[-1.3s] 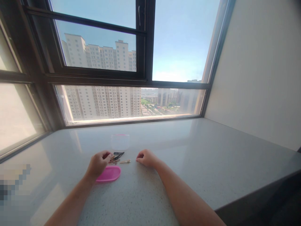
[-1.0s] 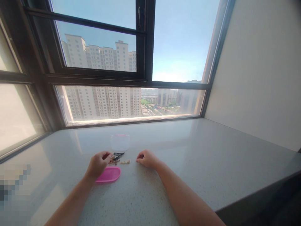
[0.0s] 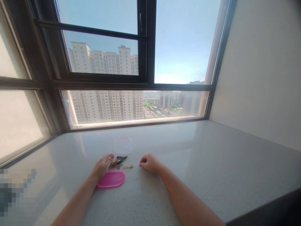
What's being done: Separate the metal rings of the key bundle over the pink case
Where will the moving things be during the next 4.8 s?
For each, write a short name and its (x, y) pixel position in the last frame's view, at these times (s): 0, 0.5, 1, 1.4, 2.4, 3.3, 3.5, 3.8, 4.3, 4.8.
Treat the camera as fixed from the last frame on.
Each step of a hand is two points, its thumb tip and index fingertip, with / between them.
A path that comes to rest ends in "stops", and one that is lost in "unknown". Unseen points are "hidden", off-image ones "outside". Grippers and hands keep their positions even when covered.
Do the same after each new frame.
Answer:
pink oval lid: (111, 180) (119, 180) (126, 180) (127, 180) (131, 180) stops
bunch of key-like metal clips: (118, 163) (122, 163) (129, 163) (129, 163) (129, 166) stops
left hand: (114, 156)/(115, 155) (121, 156)/(122, 155) (129, 159)/(131, 155) (127, 159)/(129, 156) (120, 167)/(121, 164) (121, 170)/(122, 171) (122, 170)/(122, 172) (122, 171)/(122, 172) (118, 167)/(121, 169) (121, 171)/(123, 172)
right hand: (140, 165)/(140, 165) (130, 172)/(133, 160) (128, 184)/(126, 159) (128, 178)/(129, 157) (135, 169)/(134, 164) (137, 165)/(136, 165) (137, 164)/(137, 164) (134, 169)/(132, 164) (136, 167)/(134, 167) (136, 164)/(136, 164)

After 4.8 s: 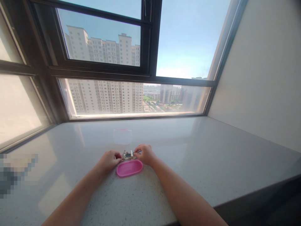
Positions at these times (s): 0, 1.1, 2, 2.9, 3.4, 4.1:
clear plastic container: (123, 137) (123, 137) (123, 137) (123, 137) (150, 138) (152, 142)
left hand: (120, 160)/(122, 161) (116, 154)/(119, 154) (116, 152)/(117, 154) (112, 155)/(115, 155) (113, 155)/(116, 155) (115, 155)/(117, 155)
right hand: (135, 154)/(134, 154) (137, 151)/(136, 152) (137, 151)/(136, 151) (129, 144)/(127, 134) (154, 144)/(154, 132) (158, 145)/(156, 143)

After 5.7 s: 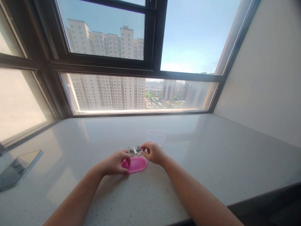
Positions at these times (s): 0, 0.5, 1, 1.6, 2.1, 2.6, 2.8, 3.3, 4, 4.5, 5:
bow-shaped looped metal clip: hidden hidden hidden hidden hidden (129, 148) (130, 150) (130, 152) (135, 153) (136, 154) (132, 146)
bow-shaped looped metal clip: hidden hidden hidden hidden hidden (134, 147) (134, 149) (132, 149) (138, 153) (138, 151) (135, 145)
left hand: (130, 174)/(129, 168) (126, 154)/(127, 154) (129, 156)/(131, 152) (127, 155)/(131, 155) (125, 151)/(127, 149) (126, 147)/(128, 145) (128, 147)/(131, 148) (132, 147)/(129, 137) (135, 152)/(134, 152) (138, 157)/(136, 160) (135, 150)/(136, 150)
right hand: (143, 152)/(140, 149) (143, 153)/(139, 152) (135, 157)/(132, 154) (133, 158)/(133, 158) (134, 159)/(132, 158) (136, 150)/(136, 140) (136, 153)/(133, 143) (132, 154)/(131, 156) (138, 153)/(139, 156) (137, 150)/(137, 153) (133, 151)/(134, 150)

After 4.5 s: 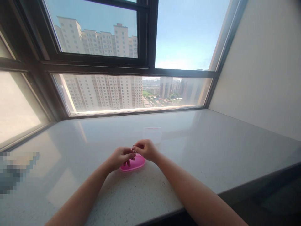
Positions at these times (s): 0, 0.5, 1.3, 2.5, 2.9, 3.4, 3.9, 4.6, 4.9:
bow-shaped looped metal clip: (133, 152) (130, 144) (125, 141) (126, 142) (125, 141) (124, 141) (126, 142) stops
bow-shaped looped metal clip: (135, 149) (133, 143) (140, 137) (140, 138) (140, 138) (139, 140) stops
left hand: (136, 154)/(134, 158) (133, 148)/(134, 148) (129, 145)/(128, 146) (127, 148)/(128, 138) stops
right hand: (134, 148)/(134, 151) (131, 150)/(131, 149) (139, 139)/(139, 140) (142, 144)/(138, 132) (141, 145)/(137, 132) (139, 146)/(135, 134) (138, 149)/(137, 133) stops

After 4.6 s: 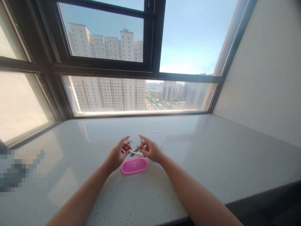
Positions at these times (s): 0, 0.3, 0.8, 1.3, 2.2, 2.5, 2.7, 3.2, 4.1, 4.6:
right hand: (141, 152)/(140, 135) (141, 152)/(139, 137) (140, 152)/(139, 136) (141, 153)/(139, 140) stops

